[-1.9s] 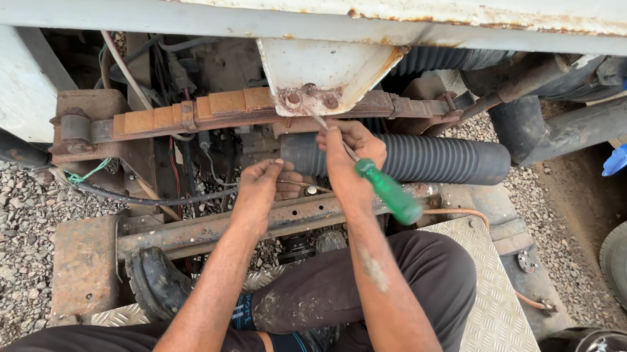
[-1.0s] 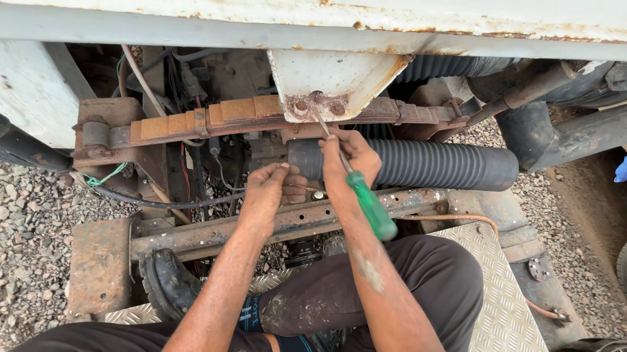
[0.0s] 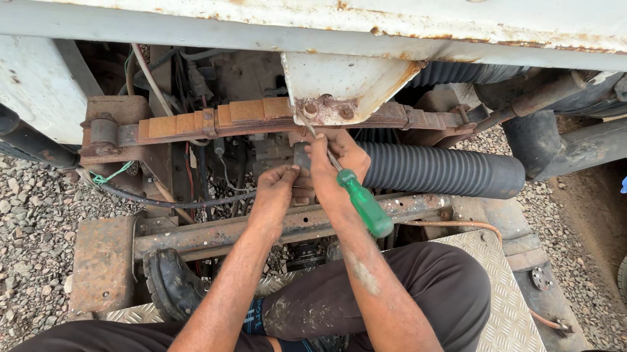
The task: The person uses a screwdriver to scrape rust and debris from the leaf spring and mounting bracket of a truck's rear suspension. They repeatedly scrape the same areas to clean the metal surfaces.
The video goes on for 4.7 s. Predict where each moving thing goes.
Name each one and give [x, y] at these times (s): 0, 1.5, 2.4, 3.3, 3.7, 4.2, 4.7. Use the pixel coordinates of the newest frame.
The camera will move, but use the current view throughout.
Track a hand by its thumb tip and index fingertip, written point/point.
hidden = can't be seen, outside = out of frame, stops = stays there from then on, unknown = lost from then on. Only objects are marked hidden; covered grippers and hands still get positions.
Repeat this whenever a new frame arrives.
green-handled flathead screwdriver: [344, 174] [397, 97] [408, 103] [384, 122] [388, 125] [410, 122] [421, 126]
right hand: [320, 135]/[317, 135] [350, 99]/[349, 98] [358, 95]/[356, 94] [349, 106]/[345, 104] [346, 108]/[343, 104] [364, 102]/[360, 99] [368, 109]/[365, 107]

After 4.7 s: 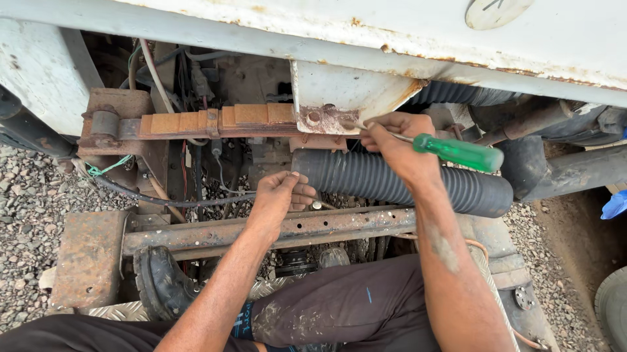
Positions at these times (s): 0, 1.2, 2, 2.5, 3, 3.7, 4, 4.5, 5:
green-handled flathead screwdriver: [419, 143] [415, 129] [360, 182] [324, 217] [261, 207] [272, 187] [268, 210] [289, 195] [290, 203]
left hand: [293, 177]/[305, 181] [293, 173]/[305, 180] [312, 138]/[324, 150] [297, 153]/[310, 163] [243, 140]/[265, 146] [265, 161]/[279, 170] [264, 176]/[282, 179] [284, 173]/[302, 177] [287, 176]/[301, 175]
right hand: [370, 123]/[366, 120] [359, 130]/[354, 130] unknown

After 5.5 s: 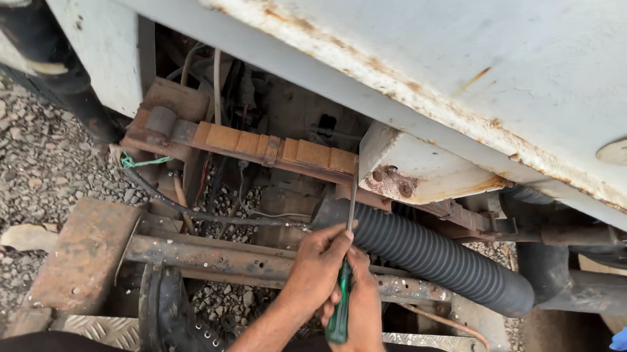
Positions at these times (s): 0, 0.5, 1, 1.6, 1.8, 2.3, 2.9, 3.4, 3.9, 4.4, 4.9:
green-handled flathead screwdriver: [347, 249] [352, 240] [353, 233] [346, 260] [346, 260] [334, 270] [330, 262] [336, 236] [323, 246] [319, 253] [299, 243]
left hand: [346, 235]/[351, 222] [347, 229]/[348, 211] [349, 227]/[349, 205] [347, 233]/[348, 213] [341, 244]/[346, 229] [340, 234]/[345, 239] [334, 234]/[338, 224] [331, 221]/[328, 200] [323, 230]/[323, 199] [318, 224]/[317, 202] [298, 208]/[304, 206]
right hand: [352, 252]/[331, 250] [358, 240]/[339, 241] [359, 232]/[346, 242] [354, 254]/[337, 273] [351, 266]/[327, 270] [345, 270]/[321, 282] [341, 258]/[321, 276] [343, 241]/[326, 241] [335, 245]/[312, 251] [331, 237]/[311, 237] [311, 241]/[292, 260]

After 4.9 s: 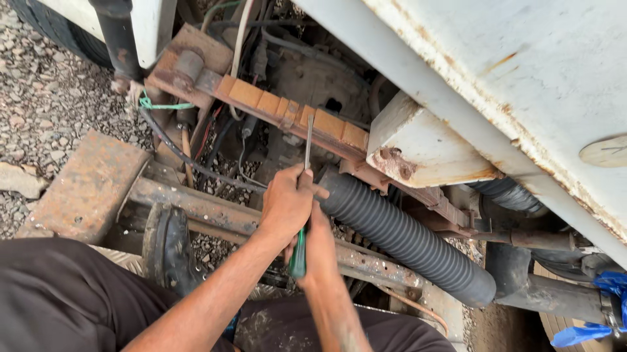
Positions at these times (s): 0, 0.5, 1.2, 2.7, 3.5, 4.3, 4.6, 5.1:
green-handled flathead screwdriver: [304, 203] [293, 195] [294, 185] [286, 200] [287, 180] [292, 146] [295, 139] [295, 139]
left hand: [309, 169]/[313, 171] [305, 159]/[307, 155] [301, 156]/[302, 157] [296, 167]/[290, 174] [303, 161]/[295, 168] [297, 167]/[289, 154] [298, 165]/[293, 161] [298, 164]/[297, 167]
right hand: [314, 204]/[295, 217] [299, 202]/[283, 217] [301, 186]/[280, 205] [289, 200]/[269, 214] [298, 176]/[273, 180] [284, 207]/[265, 208] [297, 188]/[276, 186] [281, 194]/[264, 205]

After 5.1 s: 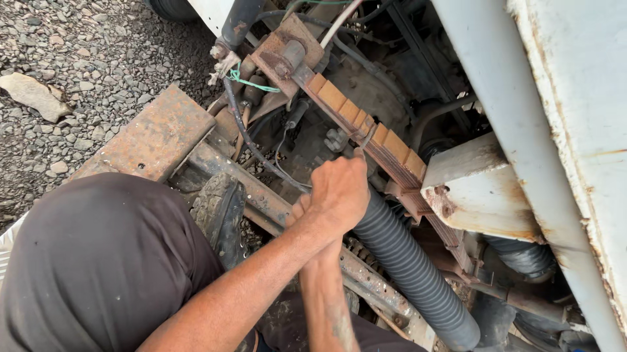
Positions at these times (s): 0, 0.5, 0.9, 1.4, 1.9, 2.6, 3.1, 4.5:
green-handled flathead screwdriver: [360, 152] [360, 153] [355, 161] [330, 222] [361, 227] [386, 211] [376, 218] [386, 220]
left hand: [356, 176]/[353, 178] [355, 180]/[354, 181] [351, 180]/[347, 184] [351, 186]/[342, 192] [350, 190]/[355, 184] [358, 131]/[366, 122] [356, 129]/[361, 124] [346, 138]/[346, 127]
right hand: [330, 198]/[311, 204] [345, 193]/[326, 187] [337, 211]/[319, 207] [330, 233]/[312, 235] [357, 233]/[363, 219] [389, 211]/[390, 201] [376, 228]/[379, 215] [383, 236]/[378, 218]

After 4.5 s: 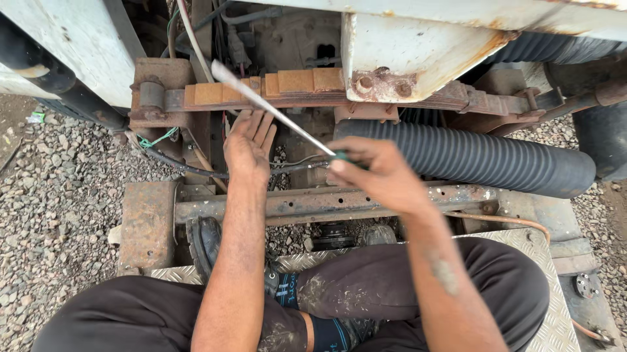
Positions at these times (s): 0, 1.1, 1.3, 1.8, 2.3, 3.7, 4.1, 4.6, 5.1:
green-handled flathead screwdriver: [328, 152] [311, 179] [314, 175] [309, 160] [304, 160] [296, 161] [293, 180] [323, 181] [334, 181]
left hand: [248, 111]/[251, 98] [312, 136]/[327, 135] [314, 135]/[330, 133] [311, 133]/[307, 107] [309, 129]/[312, 109] [305, 130]/[307, 121] [304, 140]/[306, 131] [326, 148]/[323, 136] [342, 149]/[345, 150]
right hand: [333, 168]/[324, 155] [319, 166]/[300, 191] [322, 168]/[304, 189] [315, 155]/[297, 171] [311, 157]/[296, 152] [305, 160]/[286, 156] [305, 172]/[285, 171] [333, 179]/[312, 196] [341, 180]/[322, 201]

